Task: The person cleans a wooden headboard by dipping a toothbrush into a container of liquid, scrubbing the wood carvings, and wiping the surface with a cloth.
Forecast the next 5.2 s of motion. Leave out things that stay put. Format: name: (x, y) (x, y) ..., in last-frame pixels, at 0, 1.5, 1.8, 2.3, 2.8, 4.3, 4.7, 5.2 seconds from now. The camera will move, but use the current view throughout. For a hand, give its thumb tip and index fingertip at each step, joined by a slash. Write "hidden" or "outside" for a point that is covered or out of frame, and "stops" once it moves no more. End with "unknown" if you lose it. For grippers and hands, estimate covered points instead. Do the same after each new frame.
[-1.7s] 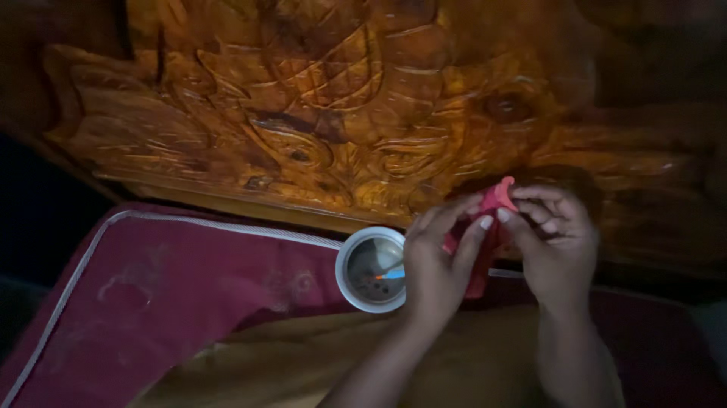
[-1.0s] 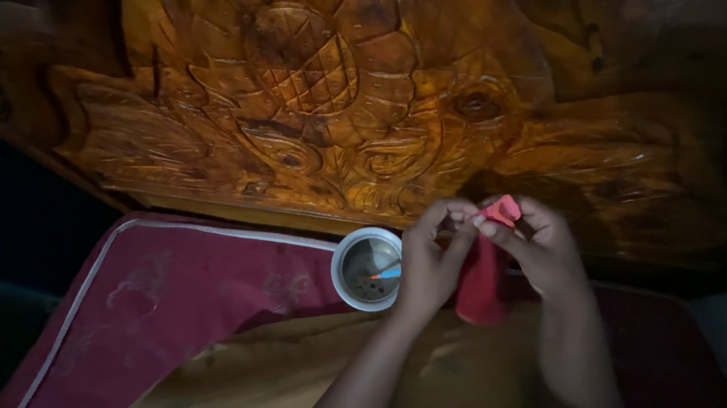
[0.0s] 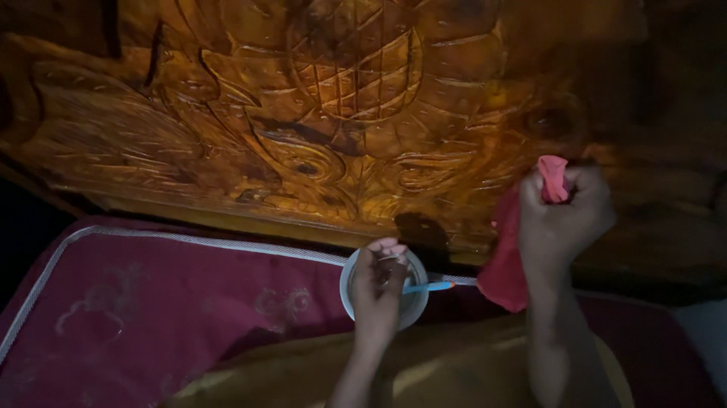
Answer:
red cloth: (517, 236) (486, 257) (510, 269) (510, 269) (494, 262) (491, 252) (498, 251) (514, 255)
left hand: (401, 260)/(394, 242) (384, 273)/(370, 253) (389, 276)/(374, 257) (444, 262)/(434, 237) (476, 210)/(476, 210) (471, 197)/(471, 198) (474, 193)/(476, 196) (496, 209)/(495, 205)
right hand: (539, 171)/(550, 190) (513, 204)/(512, 201) (550, 209)/(549, 218) (535, 210)/(536, 195) (510, 202)/(519, 197) (512, 193)/(522, 198) (517, 194)/(527, 198) (535, 196)/(549, 198)

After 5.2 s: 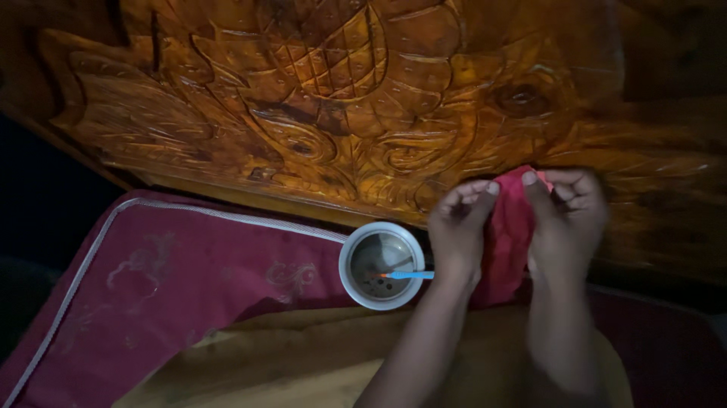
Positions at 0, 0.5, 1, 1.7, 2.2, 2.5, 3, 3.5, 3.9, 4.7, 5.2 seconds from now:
red cloth: (509, 236) (502, 232) (498, 230) (496, 223) (494, 227) (495, 227) (507, 230) (358, 278) (328, 294) (330, 285) (277, 386)
small metal pot: (382, 266) (382, 266) (382, 266) (382, 266) (382, 266) (382, 266) (382, 266) (382, 266) (382, 266) (372, 262) (381, 303)
blue and orange toothbrush: (408, 275) (408, 275) (408, 275) (408, 275) (408, 275) (408, 275) (408, 275) (408, 275) (408, 275) (390, 292) (384, 350)
left hand: (493, 189)/(493, 185) (480, 183)/(476, 185) (475, 173)/(478, 177) (480, 172)/(484, 172) (479, 167)/(482, 165) (479, 170)/(480, 171) (506, 167)/(511, 169) (299, 232)/(298, 237) (287, 260)/(284, 257) (295, 262)/(293, 268) (235, 351)/(245, 354)
right hand: (533, 177)/(548, 178) (530, 176)/(542, 176) (523, 176)/(536, 176) (519, 174)/(531, 177) (517, 176)/(529, 177) (517, 176)/(529, 177) (531, 177)/(543, 179) (447, 223)/(445, 215) (424, 285)/(426, 256) (412, 256)/(408, 247) (423, 276)/(423, 268)

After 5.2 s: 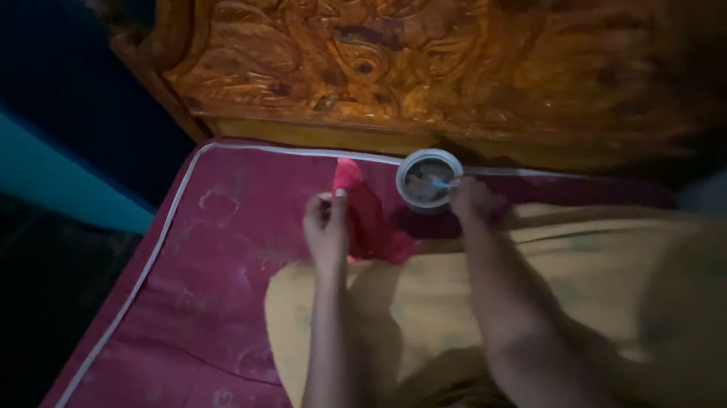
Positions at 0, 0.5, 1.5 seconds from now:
red cloth: (366, 218) (406, 241) (480, 237)
small metal pot: (429, 181) (468, 209) (517, 164)
blue and orange toothbrush: (442, 185) (479, 211) (528, 180)
left hand: (338, 190)/(342, 197) (381, 217)/(375, 220) (477, 217)/(457, 199)
right hand: (453, 191)/(452, 187) (486, 214)/(483, 208) (538, 188)/(536, 189)

